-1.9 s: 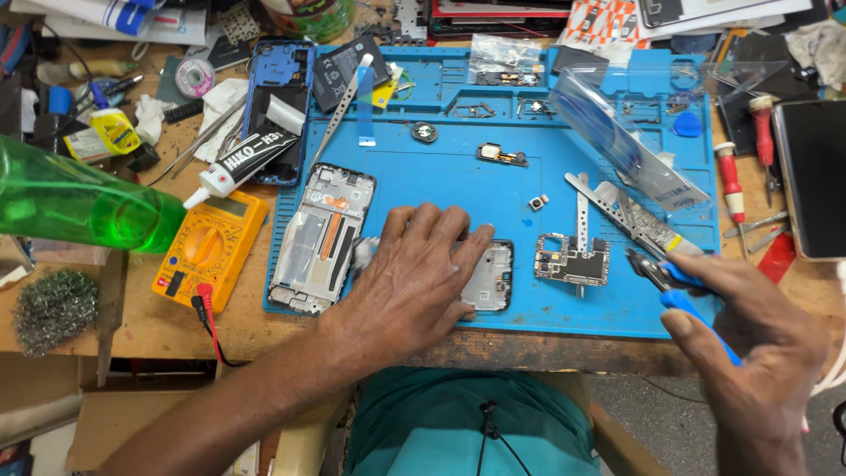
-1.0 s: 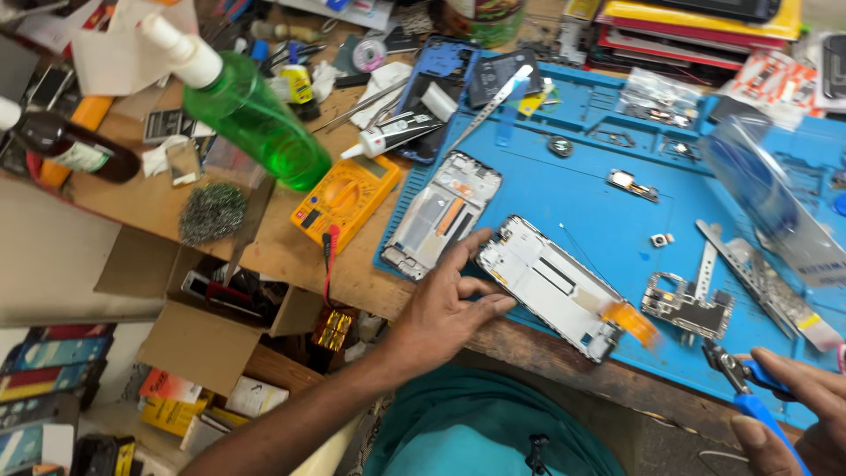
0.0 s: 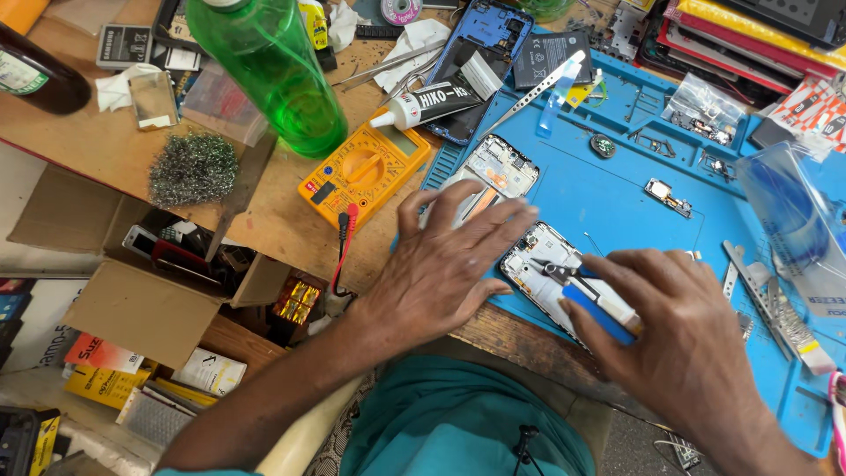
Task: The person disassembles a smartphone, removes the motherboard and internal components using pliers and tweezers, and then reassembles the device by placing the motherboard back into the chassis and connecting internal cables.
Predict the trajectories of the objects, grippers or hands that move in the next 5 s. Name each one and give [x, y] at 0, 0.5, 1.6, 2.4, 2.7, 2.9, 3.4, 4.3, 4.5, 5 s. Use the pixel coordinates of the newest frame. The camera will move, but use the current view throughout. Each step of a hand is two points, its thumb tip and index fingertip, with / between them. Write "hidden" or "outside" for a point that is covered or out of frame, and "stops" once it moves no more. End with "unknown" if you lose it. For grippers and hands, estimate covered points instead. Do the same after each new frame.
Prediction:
phone chassis with orange flex cable: [562, 280] [575, 287] stops
blue-handled cutting pliers: [584, 291] [576, 303] [570, 305] [561, 311] [571, 335] [569, 352] [567, 315] stops
left hand: [502, 293]/[527, 216] [527, 301]/[555, 209] [528, 303]/[550, 215] [525, 302]/[554, 209] [532, 292]/[530, 265] [505, 285]/[500, 279] [514, 299]/[552, 218] [519, 303]/[548, 224] stops
right hand: [572, 307]/[588, 264] [567, 319]/[582, 274] [566, 322]/[581, 281] [554, 331]/[580, 286] [563, 348]/[596, 300] [563, 359]/[593, 319] [565, 331]/[585, 287] stops

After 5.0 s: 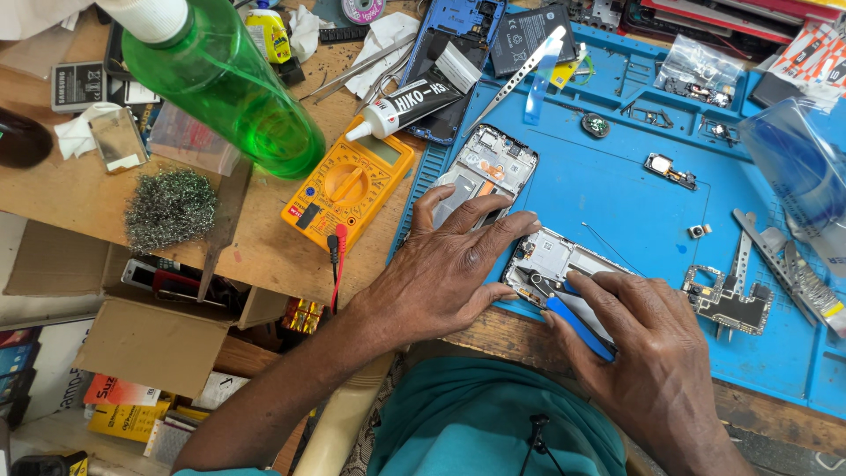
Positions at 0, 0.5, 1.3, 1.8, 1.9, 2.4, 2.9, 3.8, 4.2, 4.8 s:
phone chassis with orange flex cable: [571, 278] [571, 277] [572, 278] [574, 280] [574, 280] [574, 282] [577, 282] [579, 280] [590, 288] [584, 286]
blue-handled cutting pliers: [560, 304] [550, 306] [551, 302] [553, 300] [553, 300] [553, 302] [554, 305] [558, 298] [684, 333] outside
left hand: [509, 299]/[531, 218] [506, 298]/[531, 212] [512, 294]/[532, 222] [512, 293]/[533, 224] [512, 293]/[533, 224] [512, 296]/[533, 224] [514, 301]/[535, 227] [514, 296]/[533, 226] [516, 292]/[547, 213] [538, 289]/[570, 223]
right hand: [557, 323]/[573, 275] [545, 327]/[566, 281] [546, 323]/[565, 285] [546, 323]/[566, 285] [547, 323]/[566, 284] [549, 324]/[567, 288] [548, 329]/[570, 286] [551, 315]/[568, 291] [667, 353]/[706, 304] [824, 363]/outside

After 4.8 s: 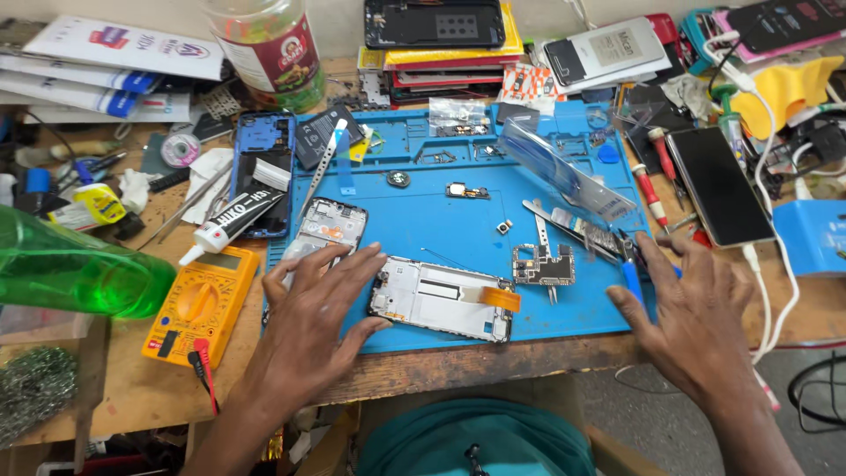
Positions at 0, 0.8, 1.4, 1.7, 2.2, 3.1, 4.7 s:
blue-handled cutting pliers: [637, 268] [621, 288] stops
left hand: [380, 320]/[377, 260] [355, 369]/[344, 344] [351, 359]/[337, 331] [352, 359]/[337, 327] [339, 346]/[324, 325] [351, 353]/[351, 319] [369, 341]/[370, 301]
right hand: [615, 290]/[644, 239] [454, 277]/[438, 265] [434, 330]/[419, 316] [439, 324]/[417, 308] [443, 270]/[427, 263] [379, 297]/[369, 286] [577, 341]/[572, 310]

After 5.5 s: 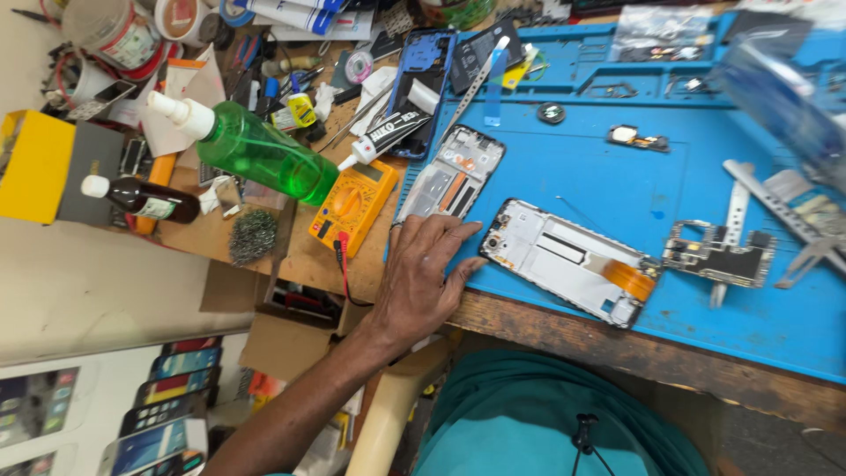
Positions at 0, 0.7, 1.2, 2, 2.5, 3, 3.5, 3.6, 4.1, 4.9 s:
phone chassis with orange flex cable: [570, 263] [575, 234] [587, 239] [575, 263] [569, 269] [572, 268] [574, 267] [574, 267] [577, 265] [564, 297]
left hand: [475, 262]/[473, 226] [507, 207]/[515, 186] [505, 201]/[522, 184] [491, 197]/[519, 208] [498, 203]/[522, 206] [479, 213]/[520, 214] [480, 223]/[517, 215] [475, 220]/[517, 215] [475, 214]/[507, 211] [504, 216]/[544, 211]
right hand: [726, 397]/[767, 326] [617, 325]/[666, 259] [649, 338]/[733, 278] [641, 344]/[689, 289] [633, 352]/[675, 293] [633, 344]/[677, 295] [638, 336]/[680, 290] [639, 336]/[680, 289] [646, 336]/[688, 294] [618, 269]/[603, 244]

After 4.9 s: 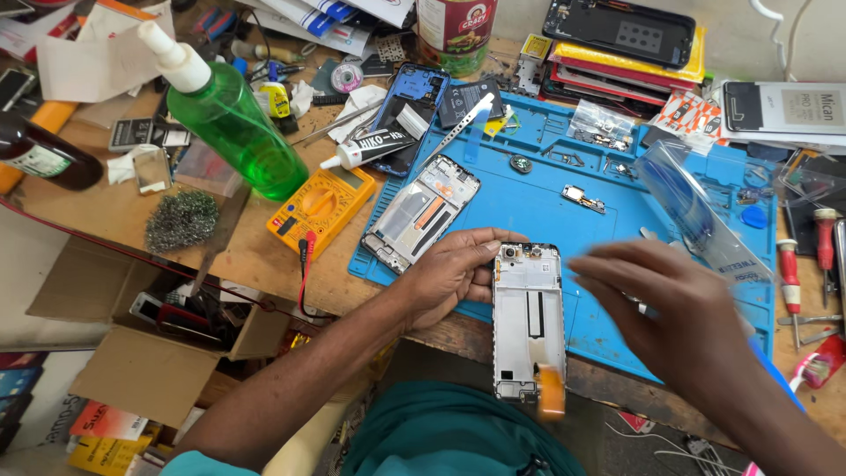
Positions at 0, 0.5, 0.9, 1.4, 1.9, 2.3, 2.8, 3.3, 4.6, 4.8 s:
right hand: [595, 295]/[586, 273] [520, 256]/[514, 239] [516, 255]/[512, 233] [516, 256]/[515, 236] [515, 254]/[515, 234] [515, 254]/[514, 234] [514, 248]/[506, 235] [511, 250]/[511, 239] [513, 252]/[509, 237] [516, 254]/[511, 240]

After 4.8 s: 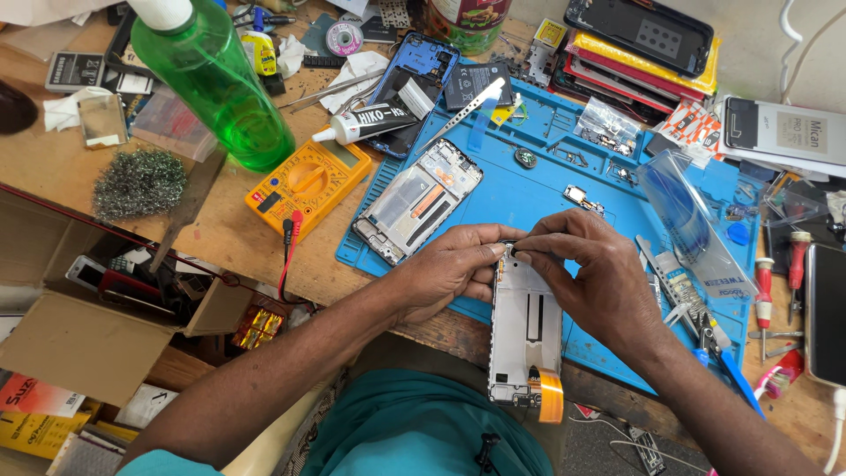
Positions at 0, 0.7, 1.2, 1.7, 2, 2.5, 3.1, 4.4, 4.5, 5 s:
phone chassis with orange flex cable: [526, 324] [532, 323] [535, 327] [534, 326] [531, 325] [530, 324] [549, 297] stops
left hand: [502, 242]/[533, 242] [517, 262]/[539, 249] [518, 268]/[542, 252] [518, 270]/[544, 250] [509, 279]/[542, 248] [511, 276]/[541, 248] [509, 252]/[529, 226] stops
right hand: [526, 259]/[522, 244] [555, 274]/[554, 248] [542, 285]/[545, 265] [536, 284]/[538, 262] [539, 282]/[540, 262] [533, 285]/[539, 265] [561, 257]/[555, 240] [535, 251]/[526, 231] stops

